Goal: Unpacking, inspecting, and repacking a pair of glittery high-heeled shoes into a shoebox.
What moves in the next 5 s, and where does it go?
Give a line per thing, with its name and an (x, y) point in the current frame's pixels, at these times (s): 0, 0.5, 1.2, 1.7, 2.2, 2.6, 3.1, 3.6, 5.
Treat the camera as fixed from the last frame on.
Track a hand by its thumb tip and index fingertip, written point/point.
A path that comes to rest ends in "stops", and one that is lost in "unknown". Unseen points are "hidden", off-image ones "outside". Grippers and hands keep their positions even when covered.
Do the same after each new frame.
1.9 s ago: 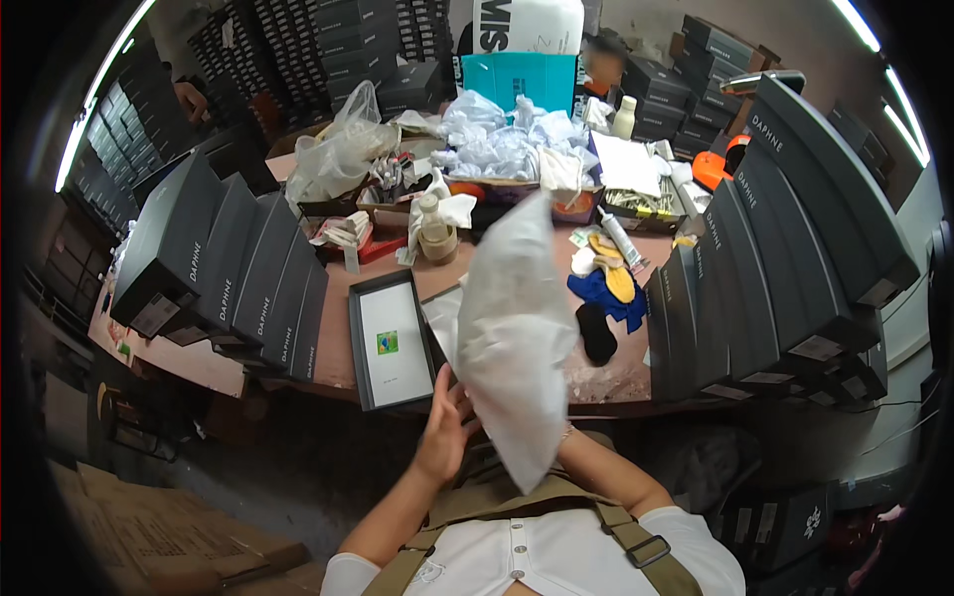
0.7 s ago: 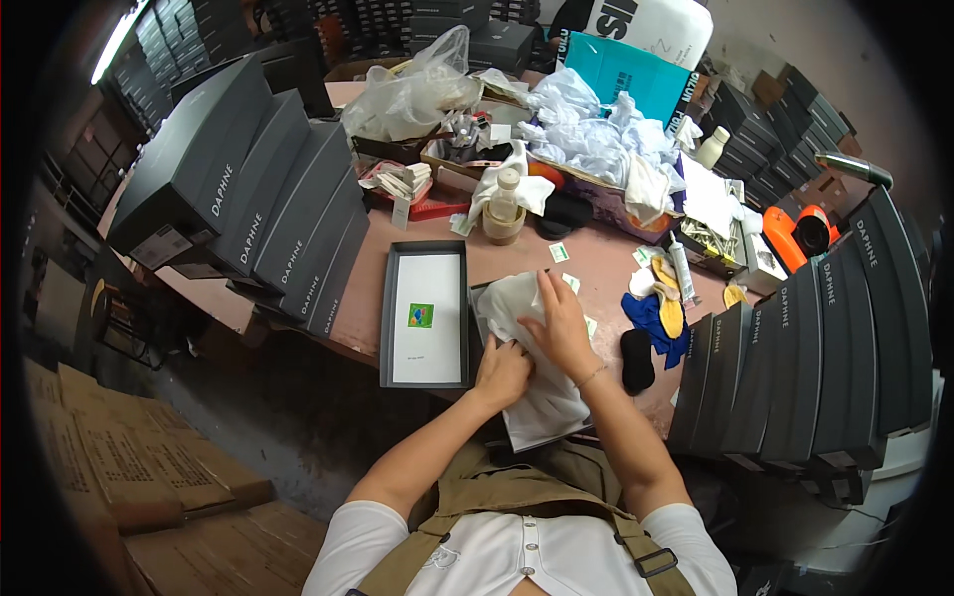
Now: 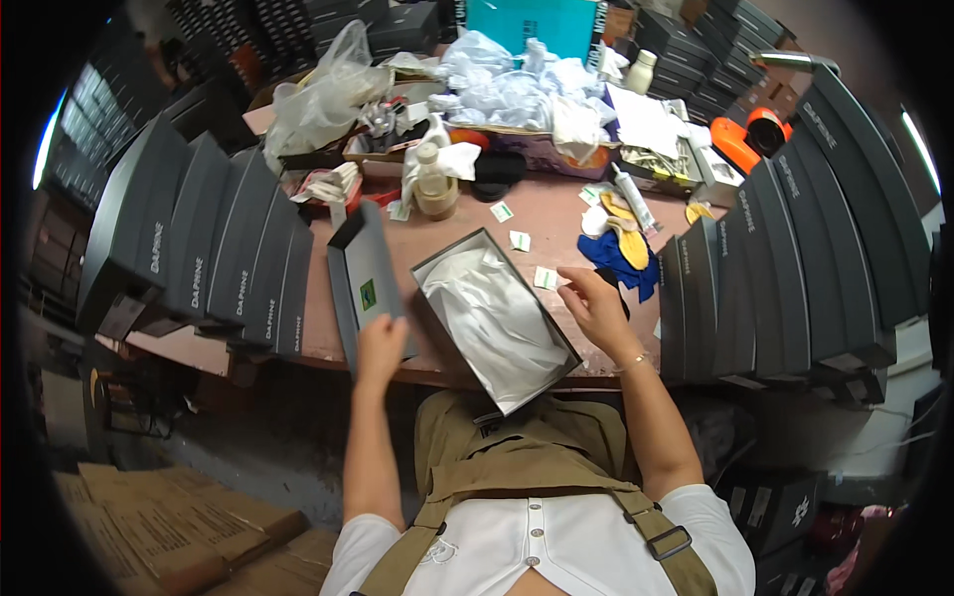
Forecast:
gray shoebox base: (495, 325) (480, 334) (514, 277) (932, 355) hidden hidden hidden hidden hidden
gray shoebox lid: (368, 291) (504, 313) (603, 346) hidden hidden hidden hidden hidden hidden
gray shoebox base: (145, 243) (145, 243) (145, 243) (145, 243) (145, 243) (136, 260) (446, 340) (516, 350) (522, 352)
gray shoebox lid: (130, 223) (130, 223) (130, 223) (130, 223) (130, 223) (111, 230) (466, 311) (518, 327) (404, 330)
left hand: (399, 321)/(392, 332) (444, 342)/(428, 327) (411, 343)/(453, 306) (568, 365)/(575, 323) (525, 371)/(527, 342) (467, 385)/(463, 360) (394, 333)/(420, 312) (447, 339)/(465, 331) (534, 327)/(540, 301)
right hand: (562, 291)/(561, 272) (528, 323)/(540, 322) (589, 411)/(626, 324) unknown

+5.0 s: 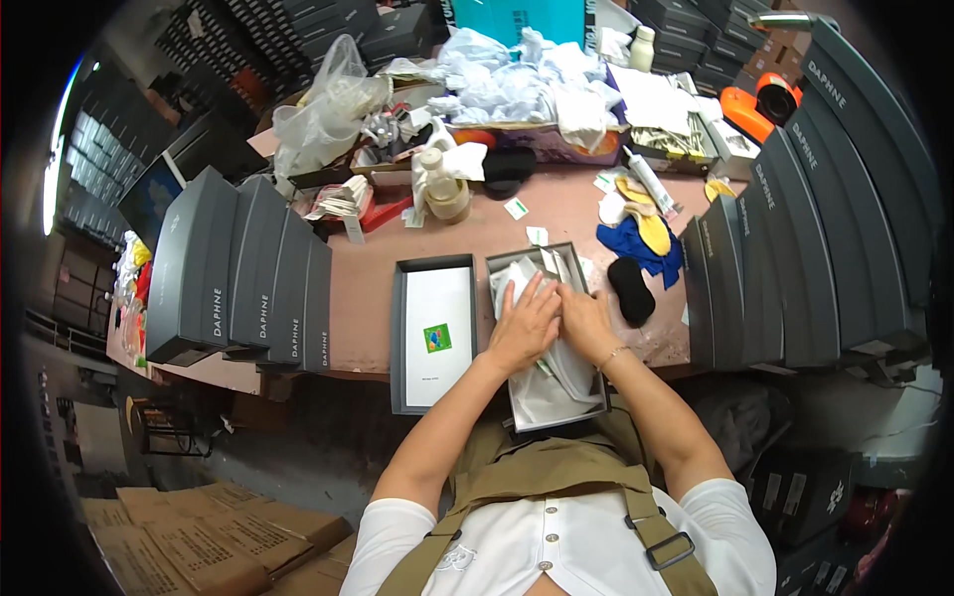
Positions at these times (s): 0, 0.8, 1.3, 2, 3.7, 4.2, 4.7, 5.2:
glittery gold high-heeled shoe: (549, 328) (561, 330) (572, 333) (554, 336) (479, 351) (518, 394) (501, 397) (563, 397)
white shoe dust bag: (549, 328) (562, 330) (574, 331) (554, 327) (425, 338) stops
white tissue wrap: hidden hidden hidden hidden (443, 291) (495, 325) (499, 344) (612, 373)
left hand: (556, 325)/(559, 299) (544, 341)/(539, 324) (555, 339)/(550, 319) (514, 375)/(511, 340) (444, 338)/(489, 330) (479, 367)/(505, 357) (478, 371)/(509, 376) (563, 375)/(591, 385)
right hand: (560, 312)/(557, 288) (573, 300)/(567, 280) (589, 307)/(571, 282) (583, 301)/(575, 289) (544, 419)/(551, 362) (505, 365)/(499, 353) (522, 354)/(512, 303) (623, 378)/(635, 375)

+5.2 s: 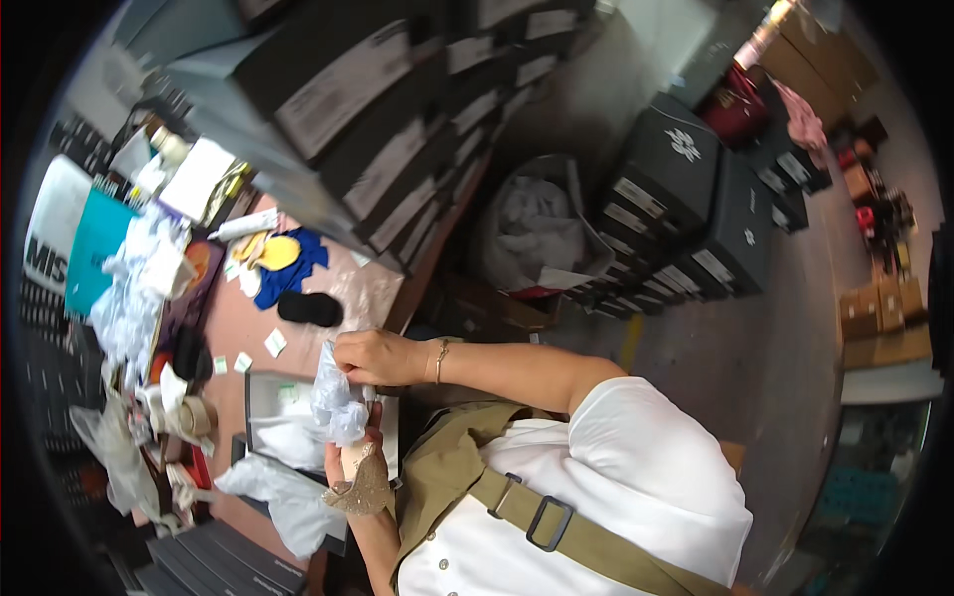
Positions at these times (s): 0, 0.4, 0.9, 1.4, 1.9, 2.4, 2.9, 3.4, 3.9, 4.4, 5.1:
gray shoebox base: (310, 420) (310, 420) (310, 420) (310, 420) (310, 420) (310, 420) (310, 420) (310, 420) (310, 420) (292, 408) (265, 430)
glittery gold high-heeled shoe: (350, 440) (376, 425) (389, 416) (394, 400) (350, 404) (325, 462) (327, 516) (337, 531) (270, 503) (231, 475) (231, 475)
glittery gold high-heeled shoe: hidden hidden hidden hidden hidden hidden hidden hidden (318, 434) (305, 415) (276, 495)
white shoe dust bag: (294, 437) (294, 437) (294, 437) (294, 437) (294, 437) (294, 437) (294, 437) (294, 437) (294, 437) (277, 446) (249, 525)
white tissue wrap: (337, 395) (346, 382) (451, 278) (523, 238) hidden hidden hidden hidden hidden hidden hidden
left hand: (333, 429)/(354, 407) (355, 417)/(377, 408) (374, 413)/(407, 402) (376, 397)/(402, 398) (318, 429)/(350, 390) (312, 479)/(301, 463) (307, 521)/(331, 487) (343, 531)/(345, 501) (260, 504)/(251, 505) (326, 453)/(300, 449) (257, 504)/(253, 488)
right hand: (349, 384)/(352, 370) (368, 364)/(360, 357) (524, 253)/(514, 243) (522, 263)/(524, 262) (380, 425)/(342, 393) (306, 477)/(299, 464) (293, 456)/(269, 431) (322, 492)/(292, 475) (375, 450)/(341, 436) (319, 421)/(325, 408) (301, 458)/(284, 460)

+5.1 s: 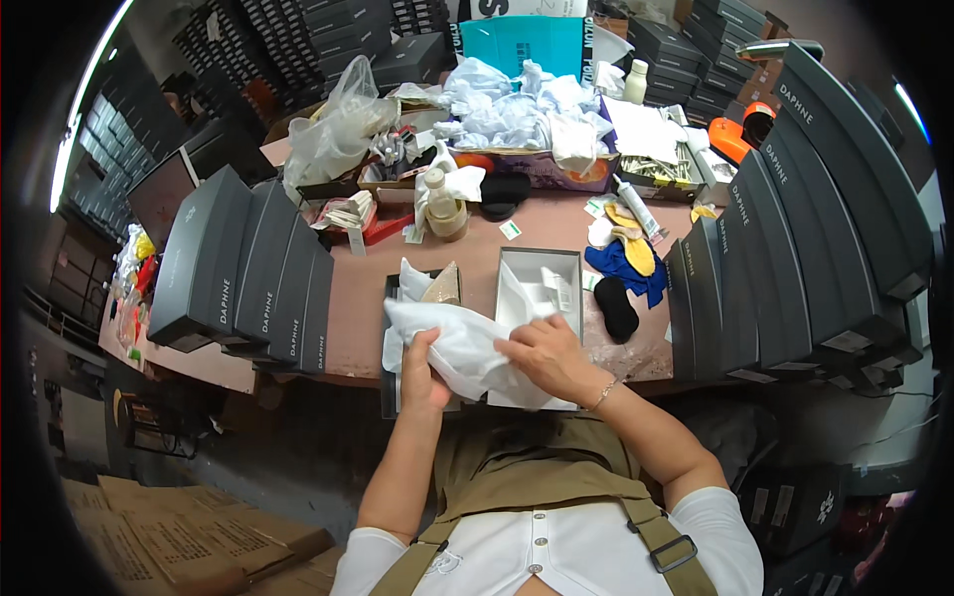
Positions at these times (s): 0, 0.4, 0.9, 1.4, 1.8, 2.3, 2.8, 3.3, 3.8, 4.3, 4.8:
glittery gold high-heeled shoe: (459, 347) (458, 332) (486, 306) (432, 318) (439, 324) (431, 327) (490, 374) (643, 319) (538, 351) (527, 384) (512, 374)
white shoe dust bag: (462, 350) (468, 332) (495, 304) (445, 313) (448, 323) (438, 324) (479, 375) (556, 308) (534, 311) stops
white tissue wrap: hidden hidden hidden hidden hidden hidden hidden (606, 282) (502, 287) (495, 319) (466, 314)
small white and green sachet: hidden (482, 324) (500, 344) (520, 364) hidden hidden hidden hidden hidden hidden hidden
left hand: (435, 326)/(438, 312) (391, 318)/(413, 302) (494, 333)/(472, 306) (386, 331)/(374, 312) (360, 339)/(379, 316) (348, 346)/(369, 319) (403, 352)/(427, 333) (529, 350)/(533, 342) (500, 326)/(545, 324) (484, 361)/(518, 350) (494, 355)/(546, 365)
right hand: (515, 364)/(505, 348) (548, 354)/(564, 321) (536, 354)/(539, 348) (544, 343)/(552, 338) (490, 323)/(494, 327) (481, 358)/(484, 365) (567, 361)/(548, 340) (686, 363)/(693, 349) (583, 437)/(580, 390) (528, 369)/(526, 360) (535, 350)/(525, 336)

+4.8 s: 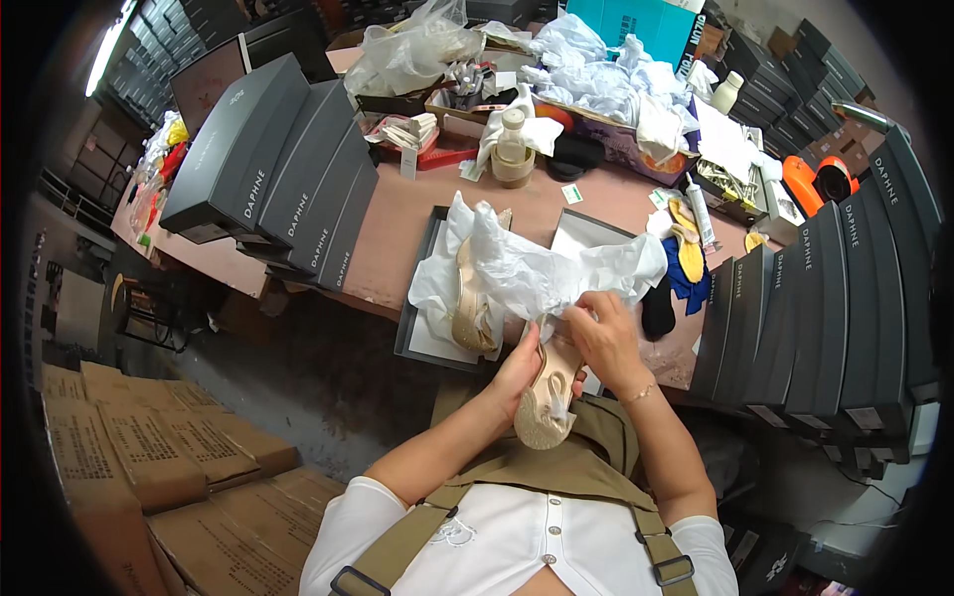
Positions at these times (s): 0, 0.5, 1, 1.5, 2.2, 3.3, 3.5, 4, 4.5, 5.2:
glittery gold high-heeled shoe: (473, 295) (473, 295) (473, 295) (473, 295) (473, 295) (473, 295) (473, 295) (473, 295) (473, 295) (465, 273)
glittery gold high-heeled shoe: (544, 343) (553, 381) (546, 330) (534, 383) (524, 396) (527, 333) (524, 303) (545, 354) (501, 358) (548, 327)
white tissue wrap: (522, 268) (576, 244) (567, 253) stops
left hand: (529, 318)/(579, 342) (533, 330)/(586, 353) (507, 305)/(553, 301) (499, 286)/(516, 279) (495, 295)/(513, 285) (465, 248)/(492, 254) (467, 241)/(495, 250) (499, 256)/(522, 258) (449, 253)/(501, 229) (457, 288)/(461, 279)
right hand: (575, 324)/(570, 307) (592, 281)/(593, 274) (542, 334)/(537, 315) (482, 368)/(504, 315) (521, 388)/(518, 356) (611, 344)/(582, 328) (606, 339)/(582, 324) (521, 318)/(523, 300) (520, 406)/(531, 345) (567, 365)/(583, 321)

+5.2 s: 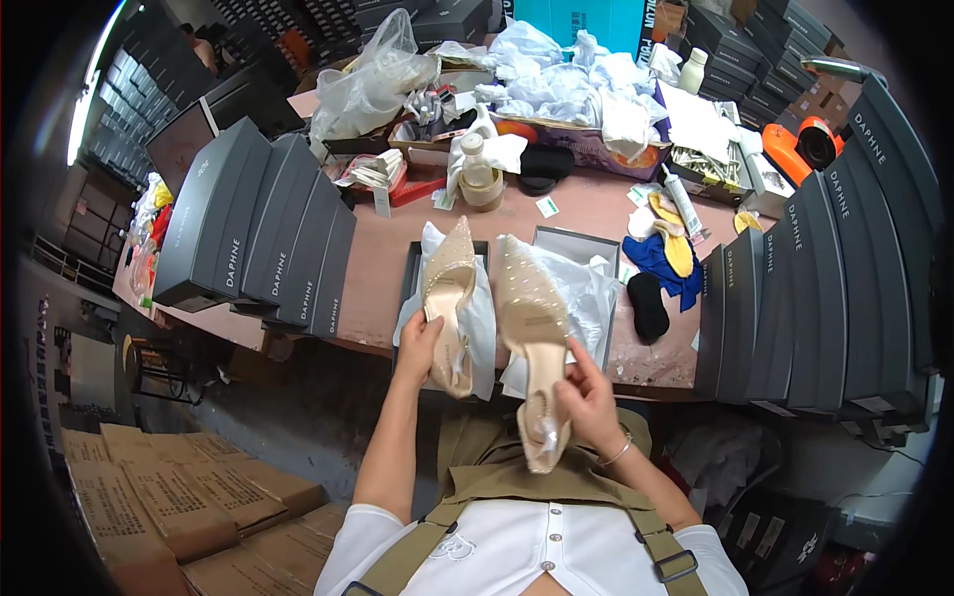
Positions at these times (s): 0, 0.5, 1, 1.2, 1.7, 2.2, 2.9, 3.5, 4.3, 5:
glittery gold high-heeled shoe: (449, 305) (499, 389) (496, 390) (493, 378) (495, 368) (463, 370) (460, 364) (464, 283) stops
glittery gold high-heeled shoe: (535, 350) (587, 393) (588, 392) (578, 382) (564, 363) (597, 355) (596, 356) (611, 340) (434, 365) (453, 331)
left hand: (445, 320)/(448, 309) (484, 399)/(489, 367) (481, 399)/(478, 366) (482, 389)/(480, 360) (485, 383)/(478, 351) (483, 372)/(524, 360) (457, 375)/(504, 349) (427, 307)/(408, 279) (391, 334)/(463, 297) (429, 344)/(459, 341)
right hand: (558, 386)/(571, 339) (604, 422)/(617, 375) (605, 421)/(622, 374) (596, 415)/(613, 367) (580, 398)/(596, 349) (604, 386)/(595, 342) (619, 373)/(582, 360) (635, 358)/(593, 338) (498, 445)/(492, 386) (567, 388)/(579, 351)

